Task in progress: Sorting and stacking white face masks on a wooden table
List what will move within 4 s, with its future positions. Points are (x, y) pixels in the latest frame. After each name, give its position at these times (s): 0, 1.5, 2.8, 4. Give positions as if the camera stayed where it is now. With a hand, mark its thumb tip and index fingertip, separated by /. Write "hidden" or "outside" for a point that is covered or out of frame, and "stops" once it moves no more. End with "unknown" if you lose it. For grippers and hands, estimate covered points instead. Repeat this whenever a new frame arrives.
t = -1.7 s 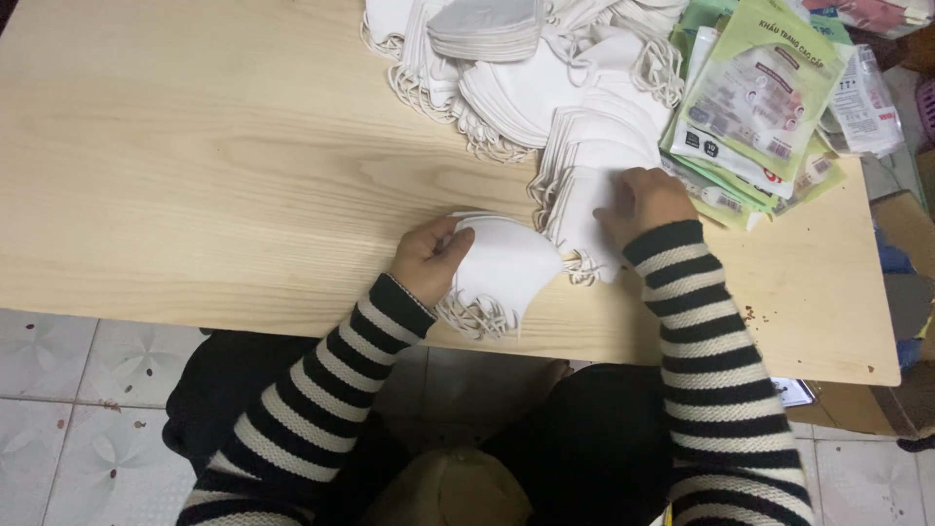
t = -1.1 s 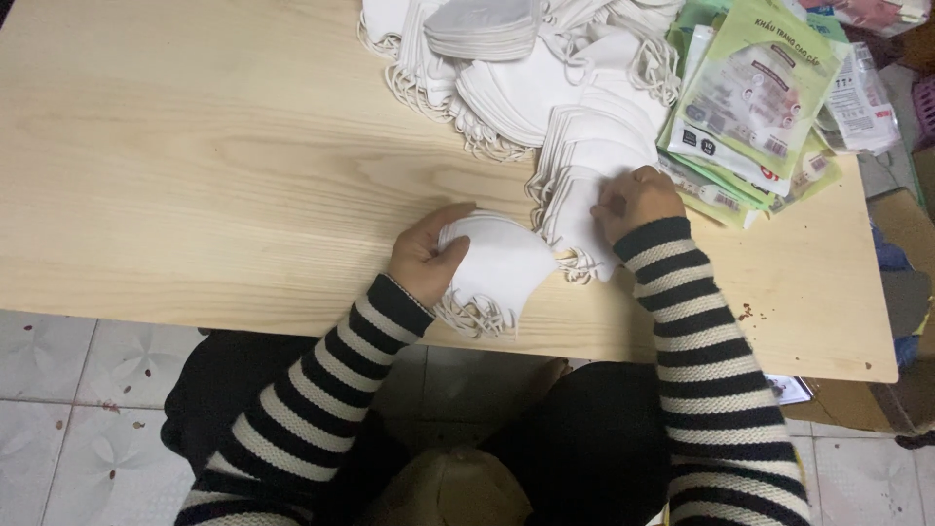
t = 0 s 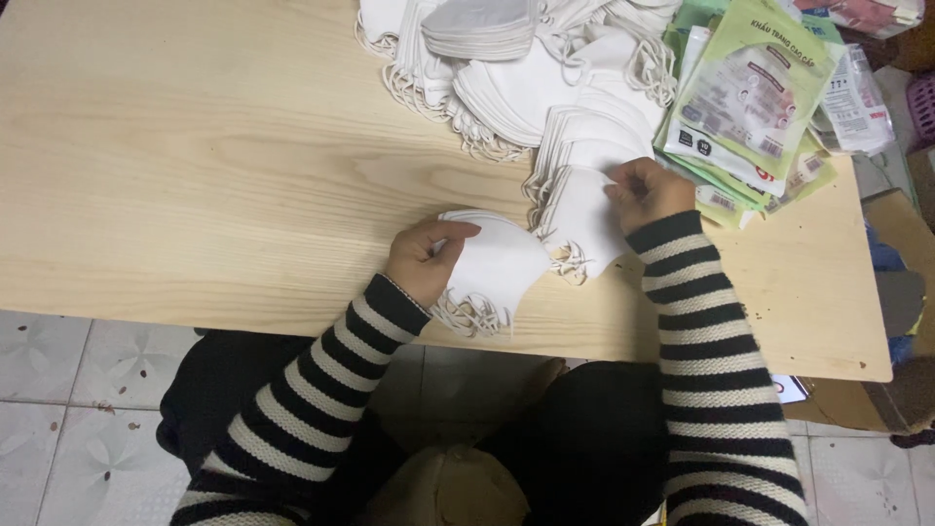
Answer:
white face mask: (587, 216) (498, 261) hidden hidden
white face mask: hidden (585, 215) (508, 265) hidden
left hand: (460, 237)/(475, 230) (467, 227)/(465, 220) stops
right hand: (614, 186)/(618, 181) (588, 205)/(604, 172) (537, 203)/(542, 198) (581, 189)/(605, 172)

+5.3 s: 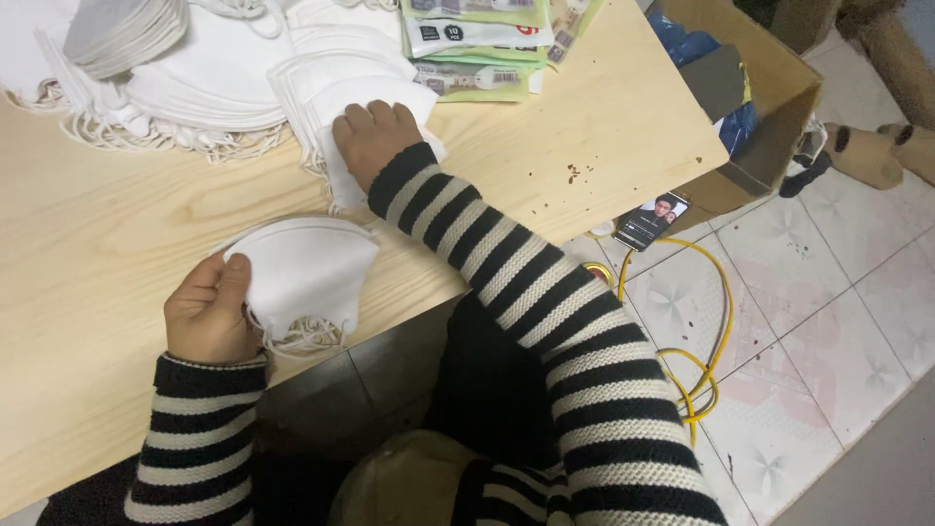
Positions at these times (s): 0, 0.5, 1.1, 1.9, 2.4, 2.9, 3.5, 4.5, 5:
white face mask: (365, 153) (344, 199) (317, 280) (306, 280) (305, 281) hidden hidden hidden hidden
white face mask: hidden hidden (369, 154) (368, 165) (331, 161) (295, 283) (288, 285) hidden hidden
white face mask: hidden hidden hidden hidden hidden (324, 164) (324, 164) (323, 267) (303, 274)
right hand: (360, 165)/(347, 126) (324, 139)/(335, 133) (282, 251)/(284, 237) (376, 160)/(369, 111) (339, 117)/(347, 102) (293, 262)/(299, 251) (349, 154)/(347, 120) (300, 240)/(297, 219) (286, 210)/(289, 195)

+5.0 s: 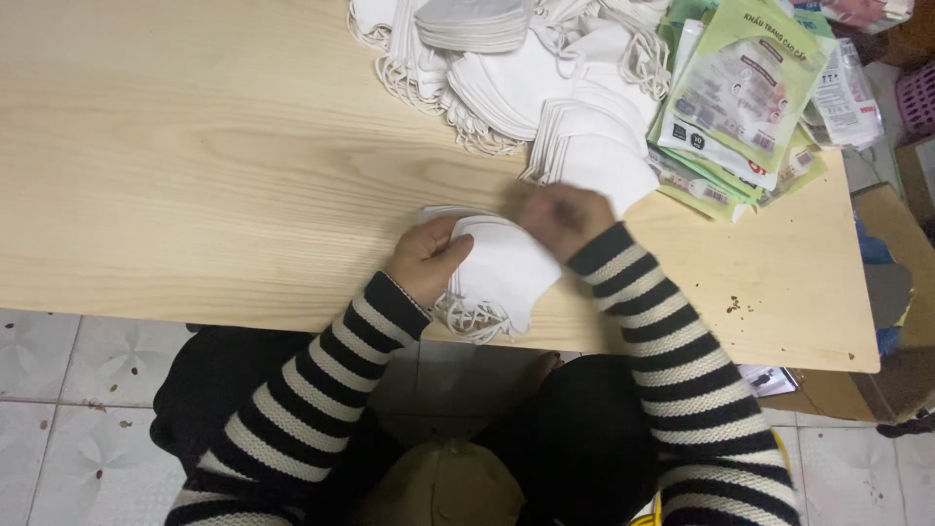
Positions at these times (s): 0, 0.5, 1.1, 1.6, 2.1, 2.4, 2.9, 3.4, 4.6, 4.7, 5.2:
white face mask: (606, 169) (591, 183) (533, 263) (505, 267) (509, 268) (510, 269) (508, 269) (509, 270) hidden hidden hidden
white face mask: hidden hidden hidden (593, 177) (593, 177) (583, 183) (580, 183) (583, 188) (500, 270) (501, 270) hidden
white face mask: hidden hidden hidden hidden hidden hidden hidden hidden (579, 183) (580, 183) (528, 253)
left hand: (474, 236)/(478, 219) (473, 235)/(478, 221) (473, 232)/(477, 216) (481, 235)/(482, 218) (476, 236)/(479, 215) (475, 238)/(479, 218) (474, 238)/(478, 217) (474, 237)/(477, 218) (464, 245)/(460, 201) (463, 247)/(467, 203) (468, 234)/(474, 242)
right hand: (519, 211)/(526, 201) (599, 183)/(622, 143) (536, 234)/(545, 216) (506, 239)/(517, 228) (585, 184)/(614, 135) (608, 178)/(617, 151) (586, 181)/(604, 144) (618, 146)/(628, 147) (587, 187)/(614, 147) (594, 180)/(609, 152) (532, 229)/(537, 220)

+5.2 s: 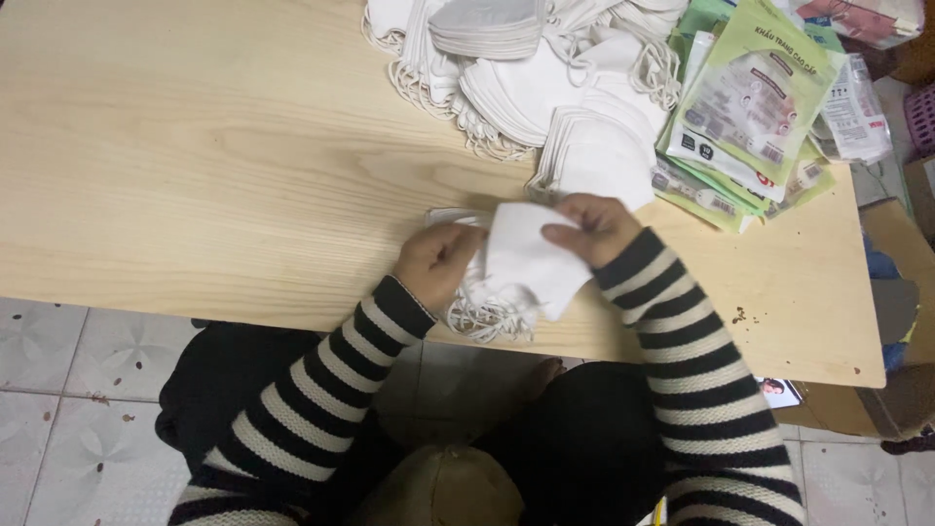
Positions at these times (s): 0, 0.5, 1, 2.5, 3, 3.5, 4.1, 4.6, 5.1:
stack of white face masks: (489, 281) (498, 276) (497, 272) (513, 242) (585, 193) stops
small bunch of white face masks: hidden (594, 176) (597, 175) (405, 176) (475, 240) (478, 246) (482, 259) (491, 257) (480, 247)
white face mask: (535, 257) (509, 272) (510, 264) hidden hidden hidden hidden hidden hidden
white face mask: hidden hidden hidden hidden (599, 188) (575, 230) (507, 268) (495, 256) hidden
white face mask: hidden hidden hidden hidden hidden hidden (615, 192) (599, 195) (574, 230)
left hand: (476, 237)/(481, 245) (476, 239)/(475, 239) (474, 232)/(470, 229) (334, 159)/(345, 161) (432, 203)/(444, 196) (453, 214)/(460, 200) (480, 233)/(486, 215) (460, 216)/(471, 208) (452, 212)/(462, 200)
right hand: (539, 234)/(544, 225) (596, 174)/(607, 150) (634, 151)/(637, 155) (528, 242)/(550, 183) (594, 183)/(621, 144) (589, 189)/(593, 177) (497, 228)/(503, 224) (611, 192)/(627, 156) (592, 192)/(607, 182)

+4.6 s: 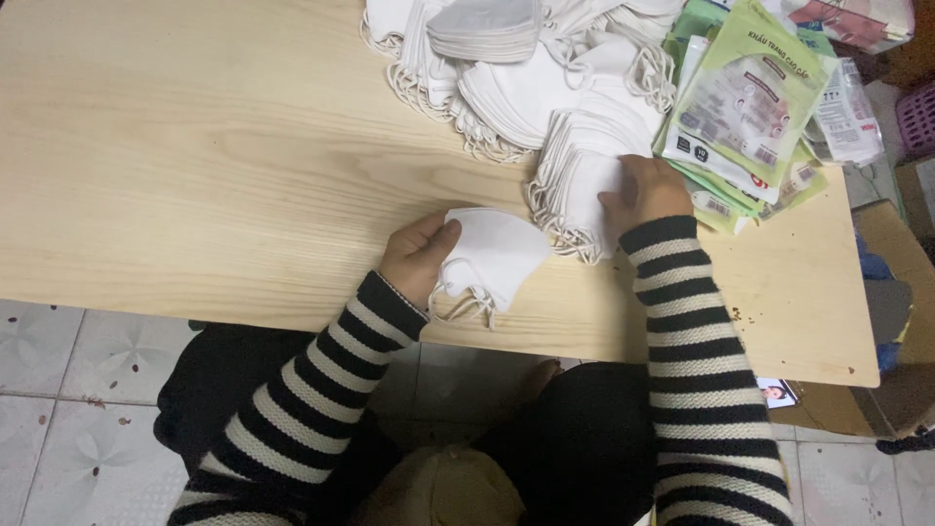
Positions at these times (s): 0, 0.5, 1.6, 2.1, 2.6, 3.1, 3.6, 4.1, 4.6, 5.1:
white face mask: (596, 197) (572, 232) (493, 259) hidden hidden hidden hidden hidden hidden hidden
white face mask: hidden hidden (588, 199) (590, 195) (592, 194) (511, 261) (503, 263) (519, 252) (500, 267) (493, 256)
left hand: (459, 217)/(470, 210) (451, 214)/(461, 202) (459, 221)/(468, 208) (458, 219)/(465, 205) (455, 219)/(461, 202) (454, 218)/(462, 202) (461, 217)/(476, 213) (456, 219)/(467, 214) (475, 231)/(481, 217) (460, 232)/(457, 193)
right hand: (609, 194)/(624, 159) (589, 194)/(605, 184) (603, 199)/(619, 167) (601, 197)/(623, 166) (615, 173)/(623, 164) (510, 237)/(518, 213) (508, 234)/(512, 214) (528, 216)/(531, 207) (502, 232)/(507, 225) (601, 197)/(621, 163)

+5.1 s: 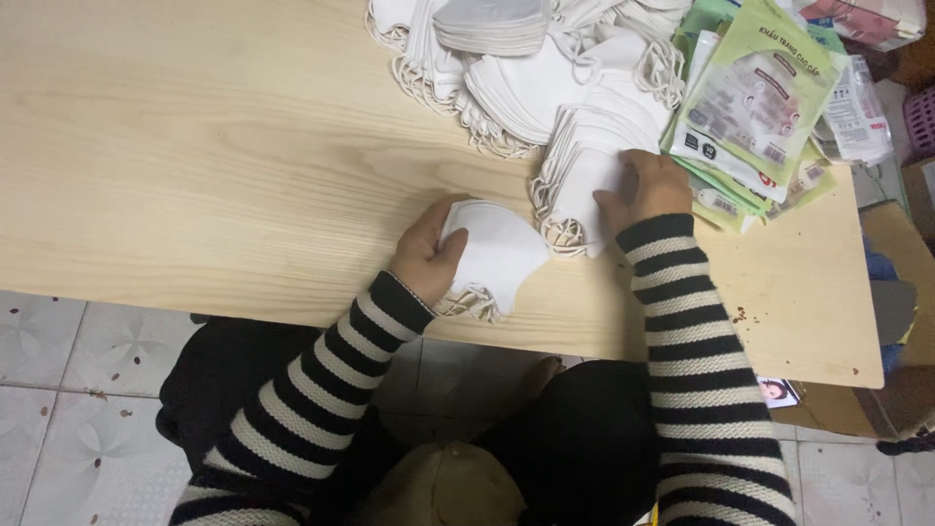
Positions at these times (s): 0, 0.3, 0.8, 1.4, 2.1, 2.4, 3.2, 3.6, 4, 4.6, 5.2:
small bunch of white face masks: (491, 256) (495, 256) (472, 253) (488, 255) (483, 253) (491, 260) (490, 258) (491, 258) (480, 263) (489, 260) (489, 264)
white face mask: (593, 191) (592, 194) (524, 255) (493, 256) hidden hidden hidden hidden hidden hidden hidden
white face mask: hidden hidden hidden (590, 185) (568, 241) (507, 260) (494, 253) (496, 253) hidden hidden hidden
white face mask: hidden hidden hidden hidden hidden (610, 178) (592, 186) (605, 174) (522, 248) (500, 253) (497, 259)
left hand: (463, 228)/(461, 189) (463, 233)/(486, 219) (467, 213)/(478, 214) (466, 223)/(467, 219) (463, 214)/(468, 201) (475, 222)/(481, 211) (461, 219)/(465, 211) (458, 215)/(463, 206) (456, 216)/(465, 210) stops
right hand: (605, 195)/(627, 160) (615, 181)/(627, 173) (524, 229)/(537, 210) (597, 195)/(616, 156) (580, 193)/(589, 186) (511, 221)/(518, 214) (608, 188)/(627, 154) (638, 161)/(650, 153) (536, 217)/(543, 207) (508, 224)/(515, 218) (492, 225)/(501, 224)

